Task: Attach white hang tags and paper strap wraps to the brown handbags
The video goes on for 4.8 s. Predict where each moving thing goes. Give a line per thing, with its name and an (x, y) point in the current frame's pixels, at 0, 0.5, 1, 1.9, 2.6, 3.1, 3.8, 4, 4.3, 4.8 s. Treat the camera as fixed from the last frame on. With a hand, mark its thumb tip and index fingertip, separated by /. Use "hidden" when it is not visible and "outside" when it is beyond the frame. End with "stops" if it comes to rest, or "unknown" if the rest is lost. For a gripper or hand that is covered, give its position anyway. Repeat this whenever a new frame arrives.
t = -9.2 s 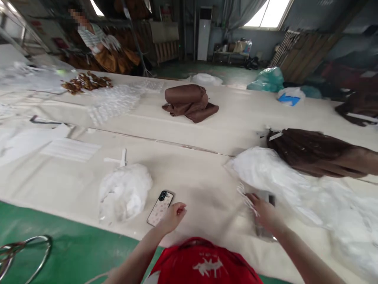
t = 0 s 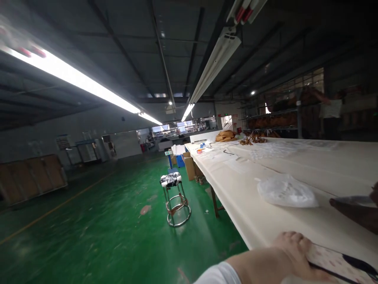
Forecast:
phone in patterned white case: (337, 264) (364, 279) outside outside outside outside (306, 237) (316, 247) outside outside
left hand: outside/(313, 242) outside/(336, 253) outside/(346, 281) outside outside outside (319, 251)/(303, 237) (329, 251)/(316, 249) (307, 281)/outside (303, 280)/outside

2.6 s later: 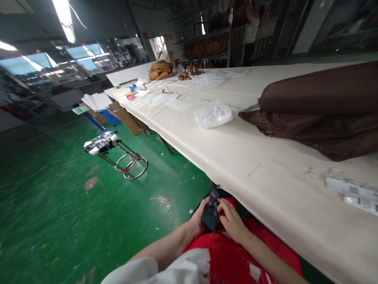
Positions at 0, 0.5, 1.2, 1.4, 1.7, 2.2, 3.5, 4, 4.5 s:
phone in patterned white case: (211, 209) (210, 209) (223, 143) (227, 146) (224, 179) (221, 178) (217, 143) (217, 143) (213, 145)
dark brown handbag: (319, 110) (319, 110) (319, 110) (319, 110) (319, 110) (319, 110) (319, 110) (319, 110) (280, 102)
left hand: (208, 198)/(215, 207) (206, 196)/(214, 206) (228, 148)/(221, 144) (233, 146)/(227, 147) (221, 168)/(232, 179) (219, 169)/(228, 177) unknown
right hand: (224, 217)/(216, 207) (221, 221)/(214, 218) (249, 217)/(245, 215) (258, 217)/(253, 215) (247, 207)/(240, 201) (240, 211)/(234, 207) (324, 267)/(312, 241) (289, 217)/(283, 208) (301, 132)/(311, 114)

